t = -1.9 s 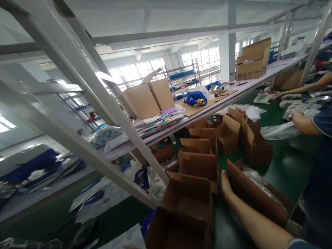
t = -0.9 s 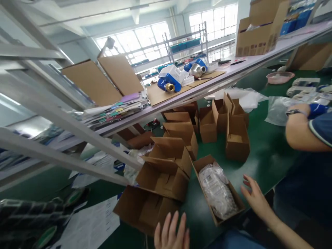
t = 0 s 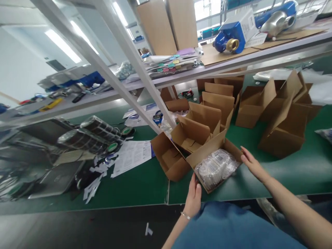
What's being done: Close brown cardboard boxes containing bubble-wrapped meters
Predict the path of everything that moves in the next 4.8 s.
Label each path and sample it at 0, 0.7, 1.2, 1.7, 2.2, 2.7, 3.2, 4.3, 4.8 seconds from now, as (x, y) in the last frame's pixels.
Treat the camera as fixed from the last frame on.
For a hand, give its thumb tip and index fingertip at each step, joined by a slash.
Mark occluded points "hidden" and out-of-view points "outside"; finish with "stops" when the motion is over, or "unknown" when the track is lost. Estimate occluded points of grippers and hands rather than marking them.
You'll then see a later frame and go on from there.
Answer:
brown cardboard box with wrapped meter: (215, 166) (211, 178) (217, 186) (221, 191) (215, 188) (211, 189) (212, 185) (167, 208) (145, 197)
left hand: (199, 185)/(195, 173) (198, 179)/(190, 164) (196, 178)/(201, 174) (212, 218)/(213, 177) (215, 213)/(212, 179) (214, 213)/(211, 179) (214, 208)/(212, 179) (145, 233)/(161, 195) unknown
right hand: (242, 156)/(242, 149) (232, 193)/(224, 185) (238, 178)/(230, 171) (237, 214)/(216, 179) (230, 205)/(216, 187) (224, 209)/(215, 189) (226, 196)/(220, 182) unknown

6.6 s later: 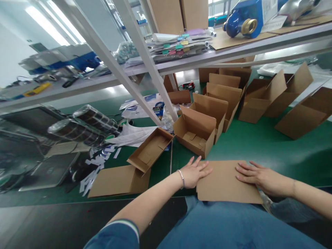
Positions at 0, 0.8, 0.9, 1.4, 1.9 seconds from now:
brown cardboard box with wrapped meter: (228, 181) (222, 175) (221, 175) (217, 165) (218, 170)
left hand: (200, 182)/(213, 170) (221, 204)/(219, 168) (222, 204)/(219, 169) unknown
right hand: (253, 183)/(237, 177) (233, 197)/(222, 177) (232, 197)/(222, 178) (229, 189)/(220, 175) (230, 190)/(221, 175)

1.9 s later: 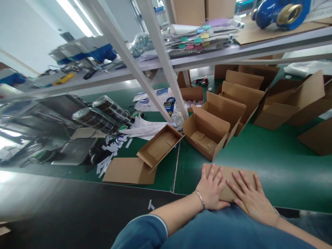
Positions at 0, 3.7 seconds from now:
brown cardboard box with wrapped meter: (130, 171) (114, 179)
brown cardboard box with wrapped meter: (230, 184) (167, 175)
left hand: (232, 207)/(228, 178) (118, 192)/(132, 167)
right hand: (237, 199)/(229, 183) (184, 167)/(188, 160)

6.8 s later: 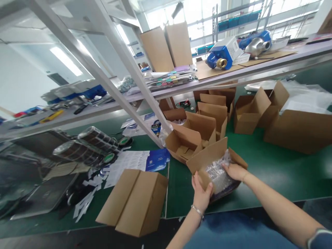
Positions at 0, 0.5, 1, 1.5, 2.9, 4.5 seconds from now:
brown cardboard box with wrapped meter: (217, 172) (217, 174) (217, 175) (221, 182) (216, 176) hidden
left hand: (209, 182)/(196, 171) (203, 175)/(195, 167) (199, 174)/(201, 166) (208, 189)/(216, 173) (224, 193)/(218, 168) unknown
right hand: (221, 163)/(224, 166) (247, 163)/(248, 154) (230, 169)/(225, 163) (240, 186)/(225, 175) (228, 196)/(219, 179) (184, 165)/(181, 158)

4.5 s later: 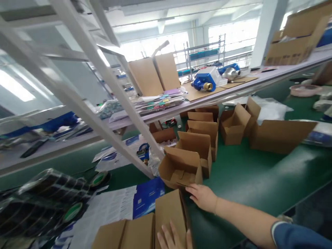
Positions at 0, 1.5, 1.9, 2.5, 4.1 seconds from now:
open brown cardboard box: (280, 136) (281, 130) (276, 146) (274, 151) (271, 170)
empty brown cardboard box: (181, 169) hidden (201, 164) (198, 165) (196, 169)
right hand: (194, 198)/(188, 189) (284, 126)/(283, 120) (276, 143)/(268, 138) (260, 160)/(253, 156) (267, 172)/(268, 162)

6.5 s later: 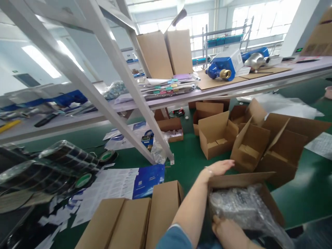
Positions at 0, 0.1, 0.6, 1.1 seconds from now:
open brown cardboard box: (244, 204) (232, 201) (222, 186) (231, 191)
left hand: (229, 162)/(229, 161) (212, 159)/(215, 158) (201, 195)/(195, 184) (220, 211)/(205, 187)
right hand: (223, 229)/(218, 233) (214, 223)/(208, 225) (242, 217)/(240, 197) (240, 192)/(235, 185)

